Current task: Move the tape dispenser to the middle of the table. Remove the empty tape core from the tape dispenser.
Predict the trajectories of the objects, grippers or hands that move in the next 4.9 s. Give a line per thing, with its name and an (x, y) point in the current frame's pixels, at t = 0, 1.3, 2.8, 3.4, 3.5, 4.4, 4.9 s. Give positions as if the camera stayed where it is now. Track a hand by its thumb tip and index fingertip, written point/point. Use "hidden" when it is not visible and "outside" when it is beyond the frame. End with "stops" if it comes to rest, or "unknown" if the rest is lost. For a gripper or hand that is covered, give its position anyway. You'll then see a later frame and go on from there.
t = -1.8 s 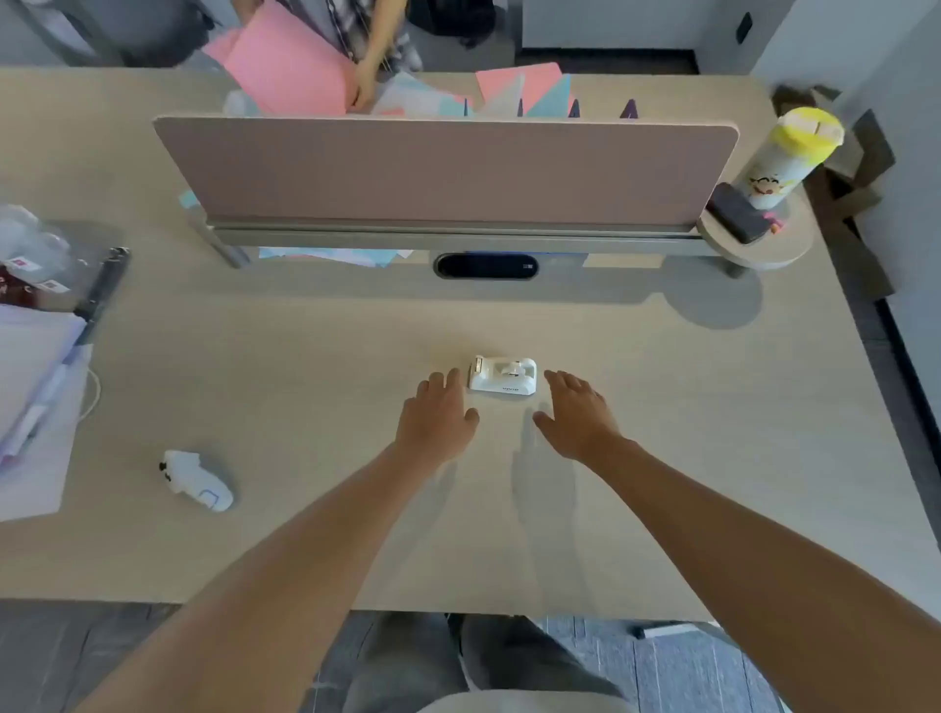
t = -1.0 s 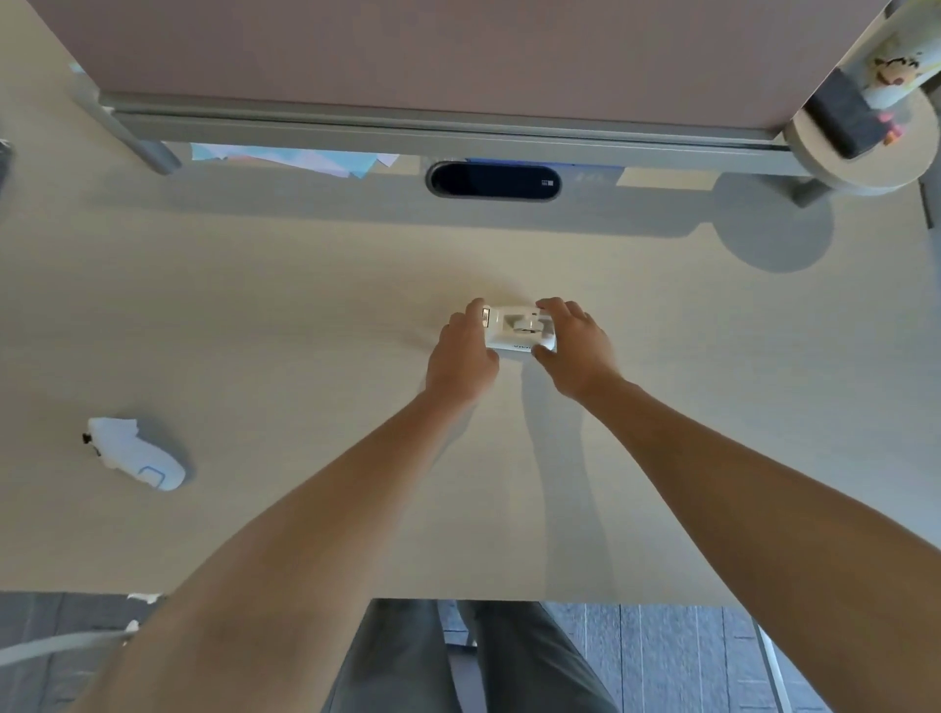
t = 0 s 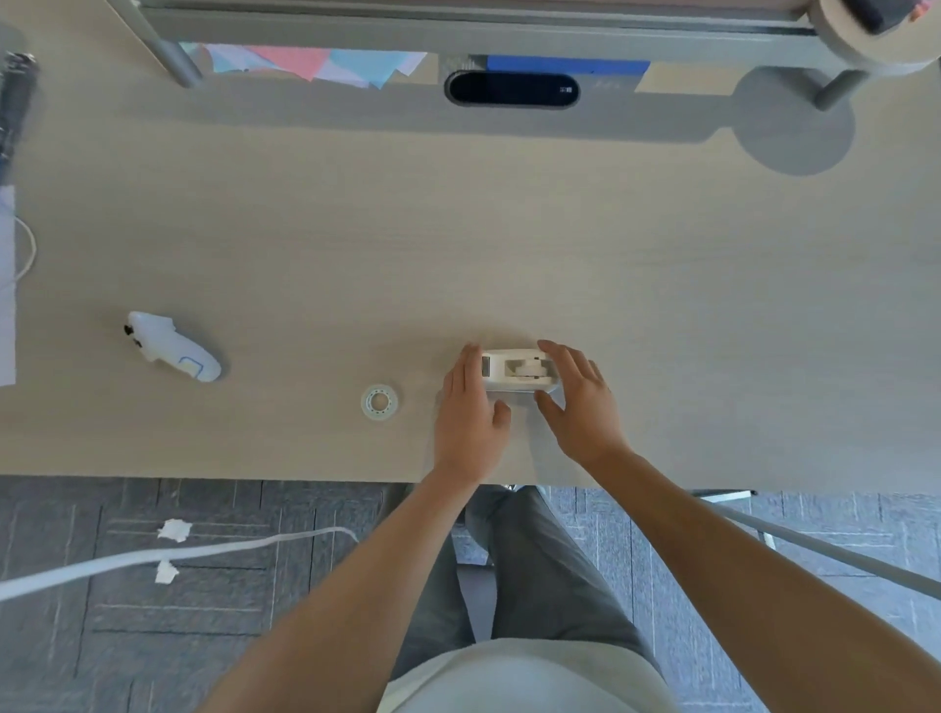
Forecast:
white tape dispenser: (518, 370) (503, 454) stops
empty white tape ring: hidden (532, 386) (502, 444) (502, 460) (502, 460) (459, 454) (436, 447)
small white square tape spindle core: hidden hidden (502, 451) (501, 464) (502, 464) (475, 456) (460, 427)
left hand: (497, 403)/(475, 348) (519, 435)/(512, 392) (489, 452)/(489, 451) (491, 463)/(496, 451) (490, 460)/(495, 451) (457, 454)/(454, 448) (412, 440)/(412, 427)
right hand: (542, 395)/(543, 347) (541, 396)/(540, 373) (518, 450)/(512, 438) (513, 479)/(504, 461) (514, 479)/(505, 464) (480, 463)/(480, 453) (463, 428)/(461, 420)

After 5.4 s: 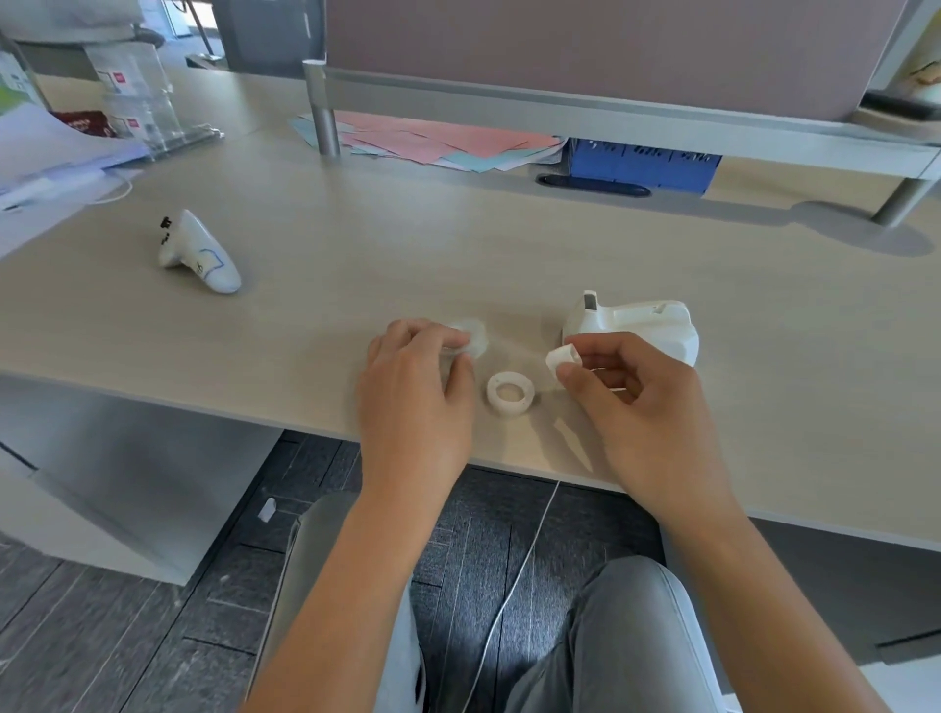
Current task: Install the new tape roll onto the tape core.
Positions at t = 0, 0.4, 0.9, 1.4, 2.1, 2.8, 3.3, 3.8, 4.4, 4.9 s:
small white square tape spindle core: (563, 360) (601, 337) (619, 339) (625, 337) (608, 324) (609, 334) (618, 341) (624, 347) (610, 355) (626, 358)
clear tape roll: (465, 340) (558, 315) (589, 321) (603, 326) (586, 318) (585, 327) (596, 334) (604, 340) (603, 346) (624, 350)
left hand: (458, 356)/(464, 342) (538, 332)/(555, 321) (580, 341)/(594, 329) (594, 351)/(606, 334) (585, 339)/(599, 318) (592, 352)/(607, 321) (599, 356)/(625, 328) (597, 358)/(623, 333) (582, 367)/(607, 342) (606, 368)/(607, 351)
right hand: (567, 359)/(566, 348) (603, 361)/(616, 329) (620, 367)/(626, 319) (631, 355)/(641, 307) (623, 347)/(620, 311) (619, 351)/(623, 316) (630, 358)/(619, 323) (637, 367)/(624, 327) (629, 363)/(615, 335) (660, 374)/(639, 348)

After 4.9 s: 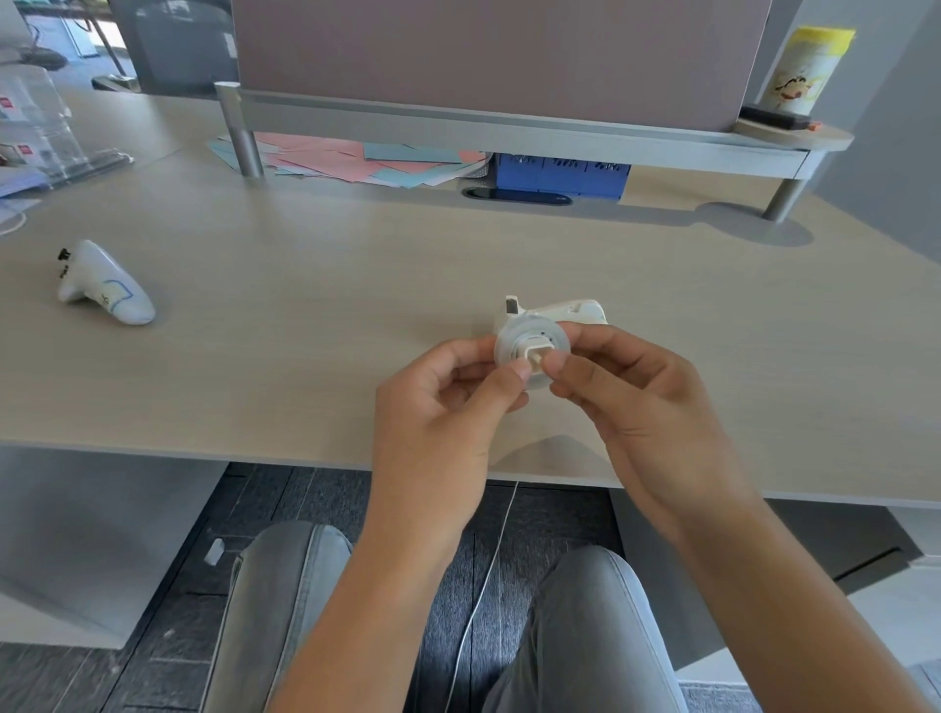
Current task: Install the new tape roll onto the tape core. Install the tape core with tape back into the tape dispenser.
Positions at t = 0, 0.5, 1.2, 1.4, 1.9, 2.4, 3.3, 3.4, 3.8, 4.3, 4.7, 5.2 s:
small white square tape spindle core: (535, 356) (534, 359) (535, 359) (536, 360) (539, 343) (543, 349) (619, 289) (609, 285) (584, 303) (581, 307) (577, 311) hidden
clear tape roll: (532, 348) (532, 355) (533, 356) (534, 357) (536, 342) (552, 346) (619, 285) (609, 284) (586, 299) (584, 302) (580, 304) (574, 309)
left hand: (519, 367)/(519, 351) (515, 368)/(518, 352) (517, 365)/(519, 351) (519, 365)/(521, 352) (529, 355)/(526, 349) (502, 369)/(526, 343) (594, 365)/(581, 324) (607, 381)/(584, 324) (593, 377)/(564, 327) (596, 377)/(566, 323) (597, 376)/(571, 320) (596, 376)/(564, 324)
right hand: (562, 368)/(546, 345) (556, 367)/(544, 351) (554, 367)/(546, 348) (553, 367)/(545, 348) (557, 354)/(565, 334) (557, 361)/(552, 346) (624, 287)/(625, 279) (617, 286)/(613, 278) (590, 301)/(589, 295) (586, 308)/(595, 297) (585, 313)/(591, 302) (595, 309)/(589, 297)

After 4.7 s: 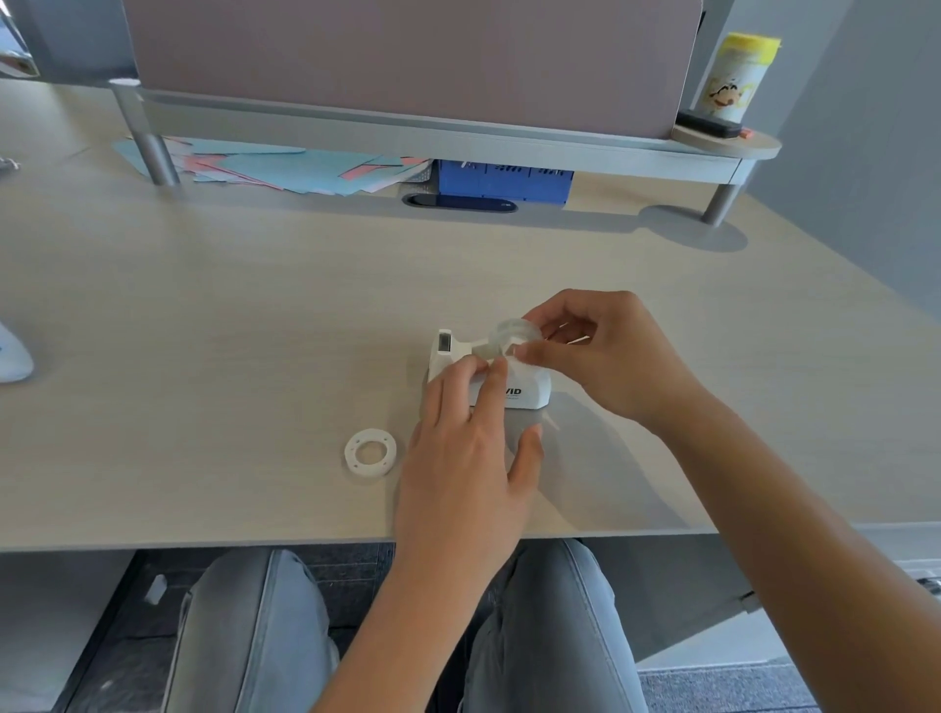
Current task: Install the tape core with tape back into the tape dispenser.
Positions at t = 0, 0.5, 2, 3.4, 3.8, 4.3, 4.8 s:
white tape dispenser: (493, 375) (493, 375) (493, 375) (493, 375) (499, 385) (480, 375) (463, 367)
clear tape roll: (516, 341) (511, 345) (504, 348) hidden (504, 346) (515, 348) (480, 345)
left hand: (533, 421)/(506, 359) (533, 421)/(499, 364) (532, 441)/(503, 362) (495, 320)/(493, 326) (465, 319)/(474, 334) (423, 307)/(426, 325) (366, 316)/(385, 313)
right hand: (521, 351)/(528, 338) (532, 344)/(526, 331) (528, 347)/(520, 339) (528, 363)/(536, 331) (508, 351)/(513, 334) (491, 354)/(505, 337) (493, 299)/(486, 314)

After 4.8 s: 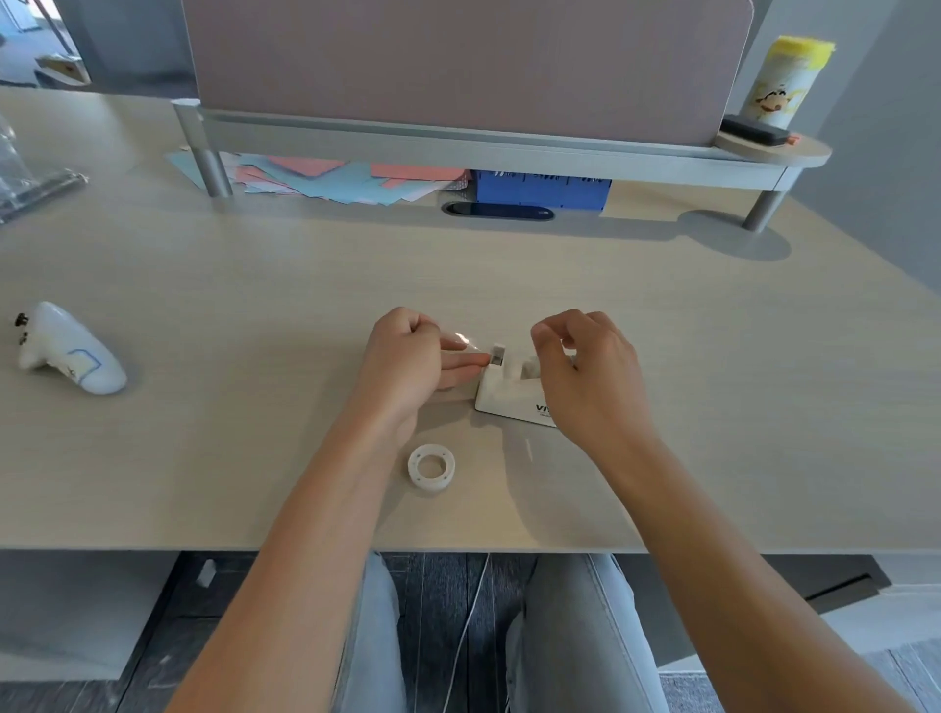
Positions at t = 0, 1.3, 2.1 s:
left hand: (424, 336)/(443, 335) (469, 385)/(478, 344) (475, 387)/(483, 344)
right hand: (546, 323)/(536, 335) (546, 306)/(528, 342) (567, 331)/(544, 342)

